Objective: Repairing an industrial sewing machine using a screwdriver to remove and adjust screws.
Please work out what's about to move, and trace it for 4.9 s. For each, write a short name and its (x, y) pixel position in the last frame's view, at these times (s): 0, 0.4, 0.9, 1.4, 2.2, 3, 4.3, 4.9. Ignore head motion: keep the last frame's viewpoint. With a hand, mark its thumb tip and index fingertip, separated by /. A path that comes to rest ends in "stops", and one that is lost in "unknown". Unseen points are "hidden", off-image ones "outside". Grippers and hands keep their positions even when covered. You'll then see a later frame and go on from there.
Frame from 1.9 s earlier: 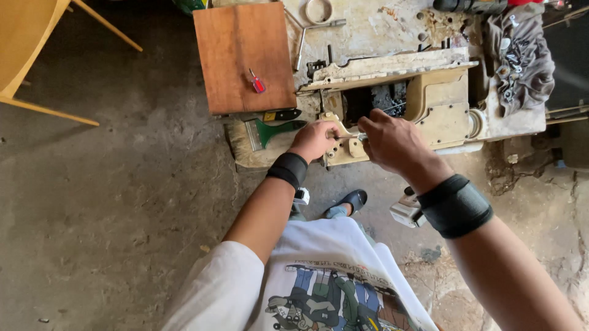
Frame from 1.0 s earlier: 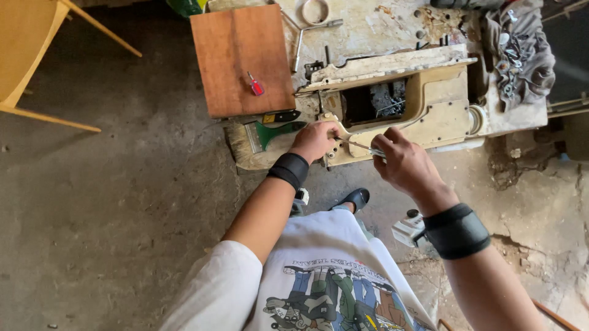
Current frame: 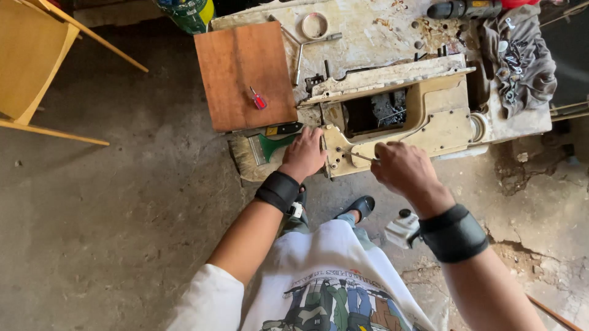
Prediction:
green-handled screwdriver: (374, 161) (371, 176) (369, 180) (362, 183) (371, 154) (352, 137) (340, 137) (342, 144)
left hand: (325, 152)/(320, 133) (327, 154)/(323, 129) (326, 151)/(327, 125) (321, 156)/(321, 126) (320, 154)/(319, 126) (335, 140)/(336, 137) (334, 144)/(338, 137) (333, 146)/(337, 141)
right hand: (373, 163)/(382, 160) (378, 185)/(379, 176) (367, 180)/(374, 179) (366, 192)/(365, 179) (370, 167)/(378, 156) (356, 154)/(367, 123) (348, 164)/(355, 136) (346, 165)/(355, 137)

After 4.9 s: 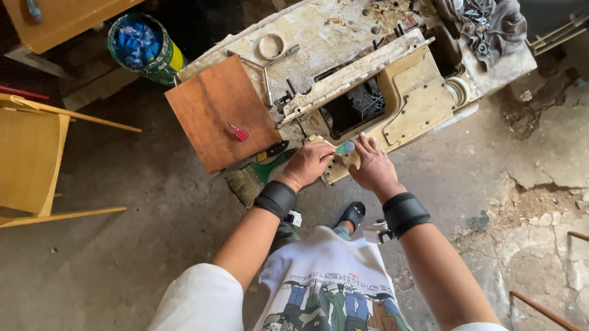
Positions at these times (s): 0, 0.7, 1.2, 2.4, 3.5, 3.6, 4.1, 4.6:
green-handled screwdriver: (340, 151) (329, 153) (330, 133) (340, 147) (350, 160) (349, 159) (347, 152) (348, 151)
left hand: (331, 155)/(334, 149) (348, 151)/(339, 139) (352, 129)/(337, 130) (358, 142)/(341, 141) (370, 157)/(355, 152) (368, 156)/(355, 151) (353, 152)/(350, 141) (354, 152)/(352, 140)
right hand: (351, 167)/(351, 138) (353, 166)/(353, 136) (357, 164)/(355, 136) (364, 165)/(356, 138) stops

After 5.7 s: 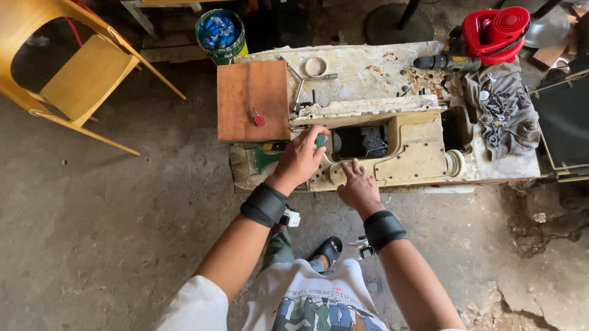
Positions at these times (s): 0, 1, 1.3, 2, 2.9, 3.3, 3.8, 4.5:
left hand: (326, 149)/(326, 135) (322, 155)/(326, 146) (333, 154)/(327, 145) (333, 153)/(328, 145) (332, 154)/(326, 146) (325, 151)/(325, 138) (331, 149)/(328, 143) (333, 145)/(331, 146)

